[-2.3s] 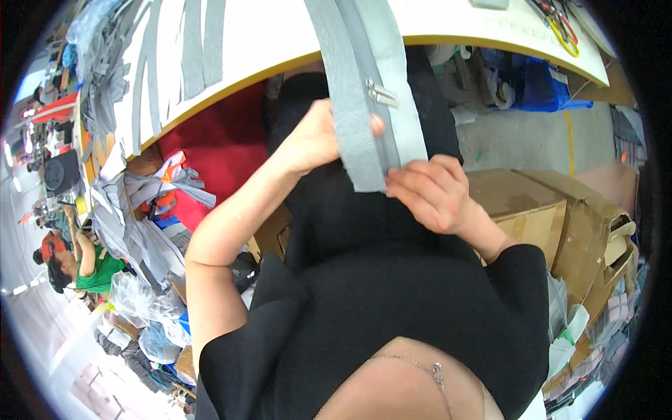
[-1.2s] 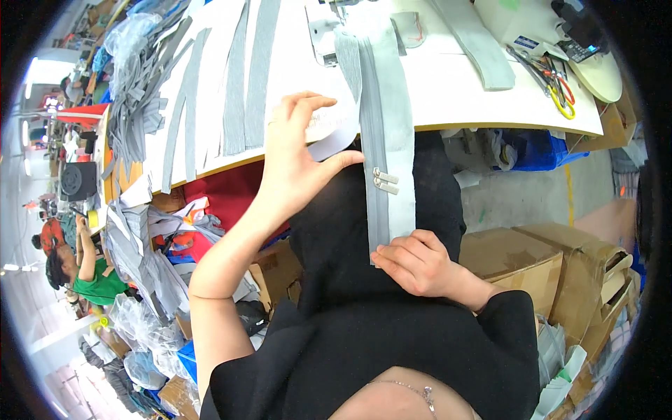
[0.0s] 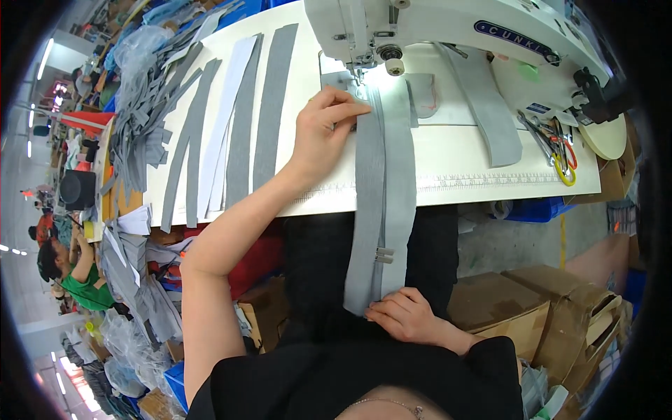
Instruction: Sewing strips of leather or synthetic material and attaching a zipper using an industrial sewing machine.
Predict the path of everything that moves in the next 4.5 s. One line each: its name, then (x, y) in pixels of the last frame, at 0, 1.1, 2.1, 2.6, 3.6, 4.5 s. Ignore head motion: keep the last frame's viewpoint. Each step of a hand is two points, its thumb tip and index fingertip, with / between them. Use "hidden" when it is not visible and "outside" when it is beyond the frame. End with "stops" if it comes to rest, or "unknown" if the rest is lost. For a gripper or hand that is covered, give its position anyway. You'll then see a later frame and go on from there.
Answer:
grey zipper panel with sewn-on strips: (382, 189) (383, 157) (380, 122) (382, 111) (384, 109) (379, 115)
left hand: (350, 119)/(366, 107) (355, 120)/(358, 111) (359, 122)/(361, 113) (361, 122)/(366, 111) (366, 147)/(373, 140) (349, 132)/(361, 121)
right hand: (376, 318)/(370, 310) (369, 291)/(366, 283) (367, 216)/(366, 203) (373, 202)/(369, 190) (391, 111)/(401, 106) (387, 153)/(392, 125)

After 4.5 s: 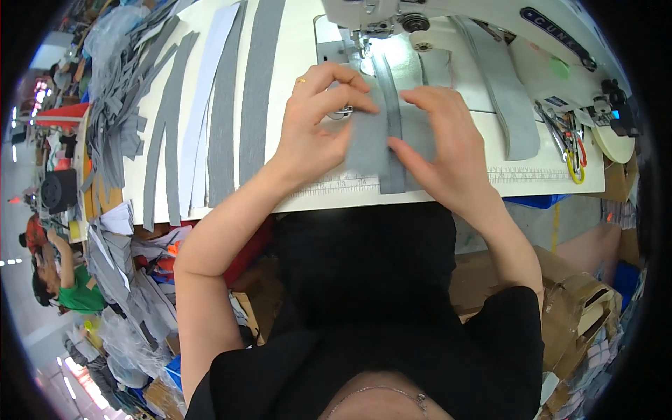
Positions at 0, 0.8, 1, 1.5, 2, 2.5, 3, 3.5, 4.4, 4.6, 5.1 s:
grey zipper panel with sewn-on strips: (391, 97) (395, 88) (393, 89) (386, 79) (388, 74) (383, 64) (379, 58) (380, 52) hidden hidden outside
left hand: (354, 115)/(369, 102) (354, 103)/(366, 89) (353, 106)/(368, 93) (353, 108)/(368, 89) (357, 106)/(368, 89) (358, 110)/(368, 88) (364, 106)/(371, 86) (369, 104)/(363, 83) (340, 57)/(344, 43) (339, 49)/(348, 41) (324, 12)/outside
right hand: (398, 141)/(407, 109) (409, 148)/(413, 129) (412, 163)/(404, 150) (413, 154)/(401, 135) (415, 125)/(404, 108) (416, 110)/(401, 101) (418, 109)/(396, 88) (416, 103)/(392, 80) (419, 100)/(405, 81) (430, 96)/(416, 79) (521, 113)/(522, 109)

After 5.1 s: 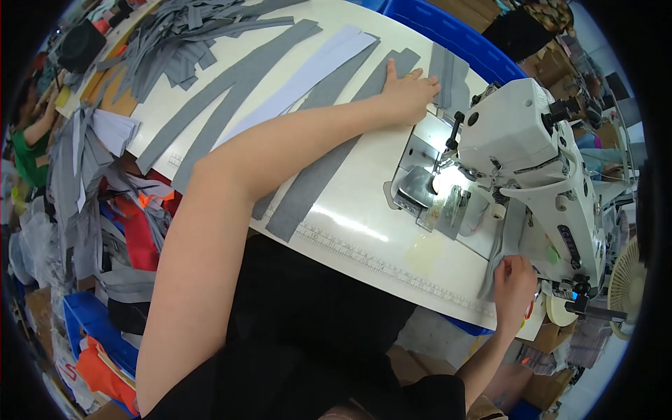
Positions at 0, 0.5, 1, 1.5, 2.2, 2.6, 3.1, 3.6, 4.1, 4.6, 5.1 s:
wide light grey lining strip: (509, 239) (482, 244) (397, 288) (407, 275) (410, 278) (411, 279) (409, 276) (400, 276) (434, 315) (447, 317) (444, 319)
grey zipper with metal sliders: hidden hidden hidden hidden (222, 31) (225, 28) (204, 22) (137, 104) (436, 336) (443, 340) (436, 350)
left hand: (424, 99)/(436, 87) (472, 214)/(447, 241) (447, 244)/(452, 236) (407, 178)/(407, 180) (274, 51)/(260, 47) (260, 24)/(266, 20) (241, 7)/(244, 2) unknown
right hand: (506, 265)/(508, 262) (477, 286)/(486, 281) (381, 349)/(382, 350) (449, 227)/(451, 230) (454, 226)/(455, 228) (462, 229)/(459, 228) (453, 227)/(457, 212) (454, 237)/(454, 227) (477, 284)/(473, 271) (486, 292)/(486, 277) (474, 280)/(474, 272)

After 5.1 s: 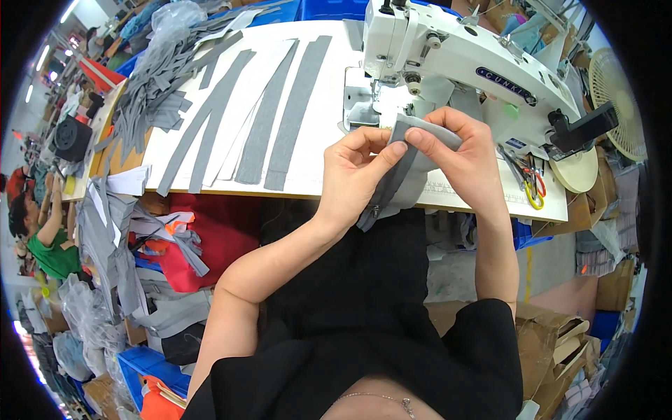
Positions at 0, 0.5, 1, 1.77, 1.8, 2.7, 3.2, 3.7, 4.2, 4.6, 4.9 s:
wide light grey lining strip: (415, 181) (396, 182) (397, 174) (389, 168) (388, 168) (402, 169) (405, 164) (411, 167) (410, 161) stops
grey zipper with metal sliders: (391, 175) (376, 175) (378, 168) (371, 161) (370, 161) (383, 164) (385, 161) (389, 166) (392, 95) stops
grey fabric strip: (295, 109) (295, 109) (295, 109) (295, 109) (295, 109) (295, 109) (295, 109) (295, 109) (292, 108) (348, 107) (370, 109)
left hand: (403, 147)/(401, 140) (393, 136)/(394, 133) (391, 130)/(392, 129) (388, 125)/(389, 128) (388, 125)/(389, 128) (363, 141)/(355, 126) unknown
right hand: (410, 134)/(417, 135) (411, 123)/(416, 118) (408, 121)/(413, 120) (403, 120)/(410, 118) (403, 118)/(410, 117) (388, 118)/(397, 119) (388, 110)/(398, 110) (399, 118)/(413, 112) (397, 126)/(408, 111) (343, 149)/(342, 155) (363, 161)/(376, 178)

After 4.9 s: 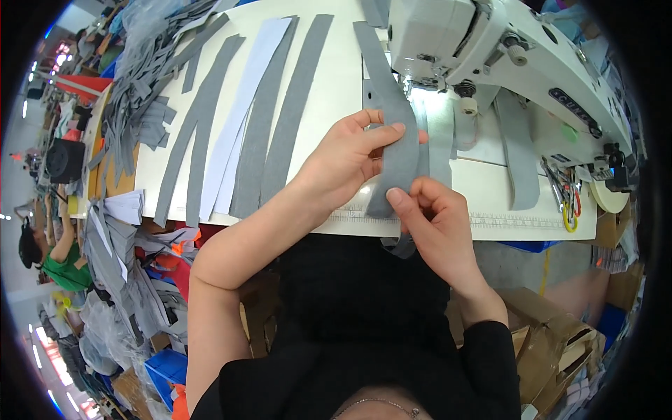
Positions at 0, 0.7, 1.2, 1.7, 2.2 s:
grey fabric strip: (399, 121) (419, 183) (430, 196) (416, 220) (411, 225)
left hand: (402, 120)/(408, 122) (427, 174)/(425, 170) (417, 142)/(415, 138) (426, 140)/(433, 136) (426, 145)/(430, 140)
right hand: (391, 197)/(405, 215) (436, 188)/(449, 173) (431, 176)/(451, 153) (420, 183)/(428, 176) (421, 179)/(424, 181)

